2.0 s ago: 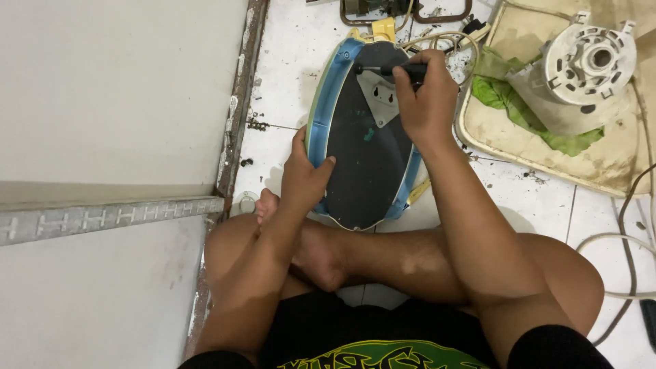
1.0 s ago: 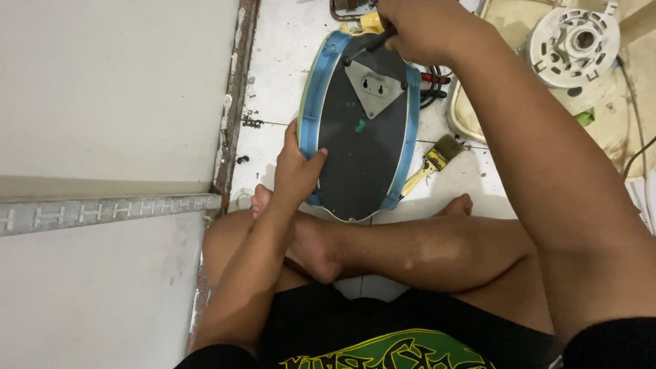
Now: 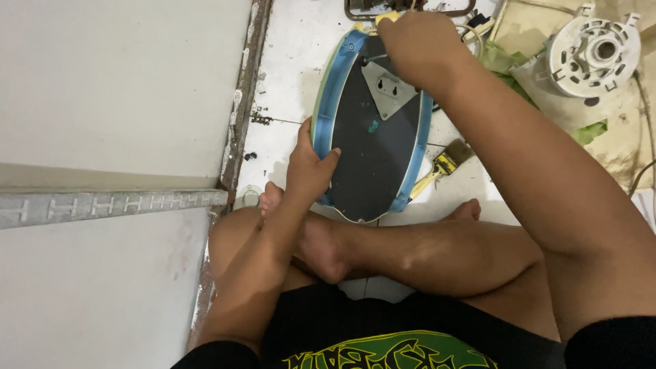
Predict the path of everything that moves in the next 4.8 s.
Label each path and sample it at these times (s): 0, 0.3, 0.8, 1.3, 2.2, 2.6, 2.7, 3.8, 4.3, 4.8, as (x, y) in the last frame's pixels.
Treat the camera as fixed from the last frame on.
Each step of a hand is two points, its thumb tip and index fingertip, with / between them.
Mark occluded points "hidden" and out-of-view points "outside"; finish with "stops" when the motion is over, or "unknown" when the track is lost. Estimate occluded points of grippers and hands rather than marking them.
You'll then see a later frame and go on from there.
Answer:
black-handled screwdriver: (385, 55) (389, 54) (392, 50) (392, 57) (448, 89) (450, 85) (450, 84) (450, 74) stops
right hand: (400, 39)/(400, 33) (407, 45)/(403, 41) (399, 45)/(411, 32) (412, 56)/(410, 46) (454, 97)/(458, 89) (459, 95)/(456, 82) (460, 98)/(460, 78) (461, 81)/(463, 65) (470, 83)/(463, 69) (461, 49)/(480, 35)

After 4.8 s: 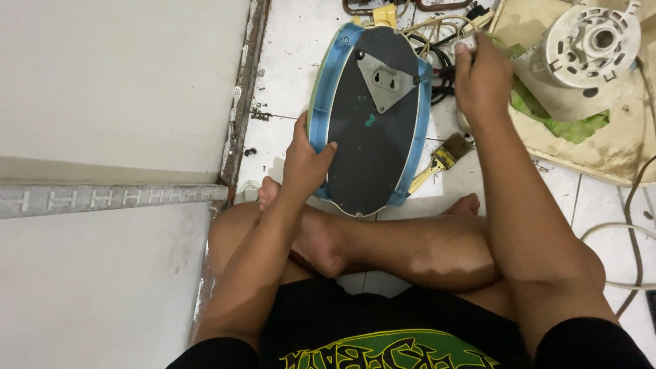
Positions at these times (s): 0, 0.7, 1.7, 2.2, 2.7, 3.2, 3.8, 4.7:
black-handled screwdriver: (449, 73) (455, 64) (456, 74) (459, 71) (465, 67) (457, 70) (455, 90) (430, 80)
left hand: (328, 148)/(307, 110) (329, 148)/(307, 111) (332, 147)/(308, 114) (362, 83)/(366, 52) (363, 50)/(367, 37) (358, 52)/(361, 53) (364, 37)/(365, 29) (319, 184)/(324, 173)
right hand: (462, 46)/(481, 32) (448, 58)/(464, 52) (467, 72)/(478, 48) (471, 65)/(484, 44) (474, 63)/(479, 45) (468, 53)/(482, 51) (473, 101)/(469, 87) (414, 91)/(421, 82)

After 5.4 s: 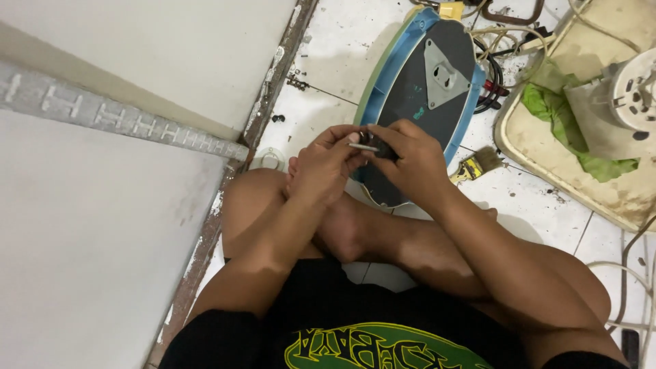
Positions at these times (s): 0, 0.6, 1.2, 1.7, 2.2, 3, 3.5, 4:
black-handled screwdriver: (379, 150) (513, 133) (473, 123) (474, 123) (468, 122) (471, 112) stops
small black rubber foot with screw: (364, 136) hidden hidden (287, 102) stops
left hand: (355, 135)/(356, 130) (286, 112)/(284, 115) (306, 104)/(301, 87) (387, 140)/(369, 94) (385, 146)/(370, 94) stops
right hand: (366, 155)/(368, 129) (494, 144)/(504, 123) (473, 134)/(478, 123) (478, 133)/(480, 122) (481, 123)/(487, 119) (480, 111)/(488, 100) (484, 112)/(490, 96) (471, 118)/(494, 96)

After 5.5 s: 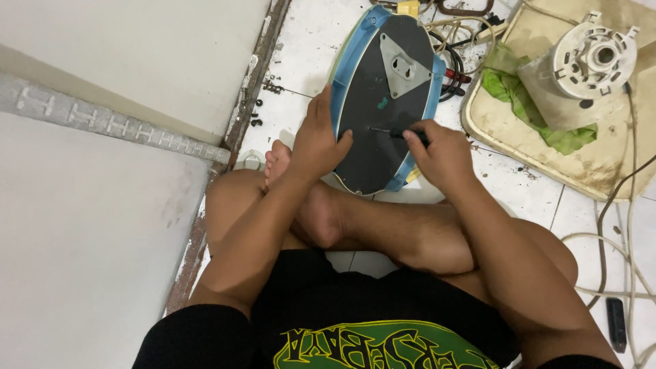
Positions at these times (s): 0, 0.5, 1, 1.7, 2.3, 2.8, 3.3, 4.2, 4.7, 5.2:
black-handled screwdriver: (402, 133) (395, 134) (399, 128) (395, 127) (397, 129) (405, 137) (421, 145) (409, 138) (409, 140) (402, 140)
right hand: (409, 135)/(415, 131) (403, 141)/(413, 140) (411, 117)/(417, 103) (409, 127)/(406, 115) (413, 129)/(413, 109) (420, 152)/(419, 142) (433, 157)/(434, 157) (415, 137)/(421, 136) (414, 141)/(426, 137) (406, 143)/(424, 142)

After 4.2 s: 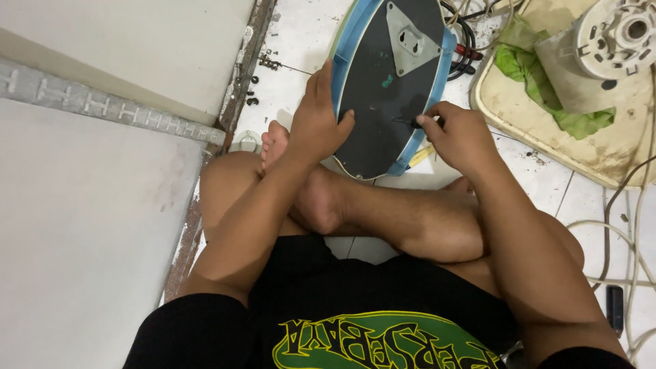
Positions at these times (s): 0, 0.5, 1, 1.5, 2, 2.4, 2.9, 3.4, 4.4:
black-handled screwdriver: (418, 122) (418, 125) (410, 124) (415, 126) (417, 124) (418, 127) (428, 115) (422, 125) (375, 173)
right hand: (425, 121)/(430, 121) (423, 126)/(435, 121) (415, 128)/(434, 127) (423, 132)/(434, 134) (432, 128)/(429, 119) (431, 134)/(428, 128) (419, 117)/(425, 97) (436, 136)/(431, 121) (389, 178)/(376, 169)

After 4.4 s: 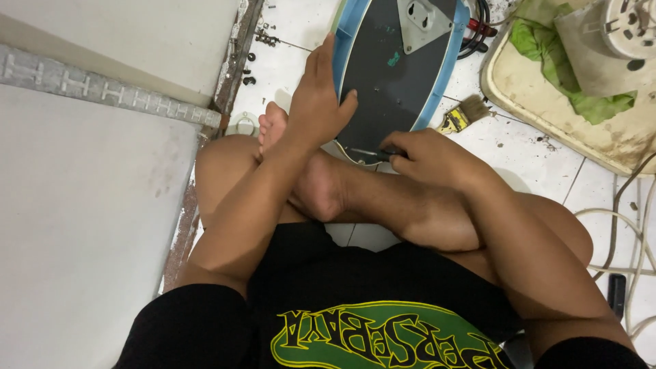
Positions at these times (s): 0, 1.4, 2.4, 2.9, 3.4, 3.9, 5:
black-handled screwdriver: (383, 155) (364, 161) (364, 157) (375, 160) (380, 157) (384, 159) (406, 164)
right hand: (398, 161)/(385, 151) (358, 183)/(360, 146) (377, 169)/(370, 154) (388, 173)/(380, 157) (379, 172)/(386, 152) (390, 172)/(389, 153) (414, 168)/(416, 168)

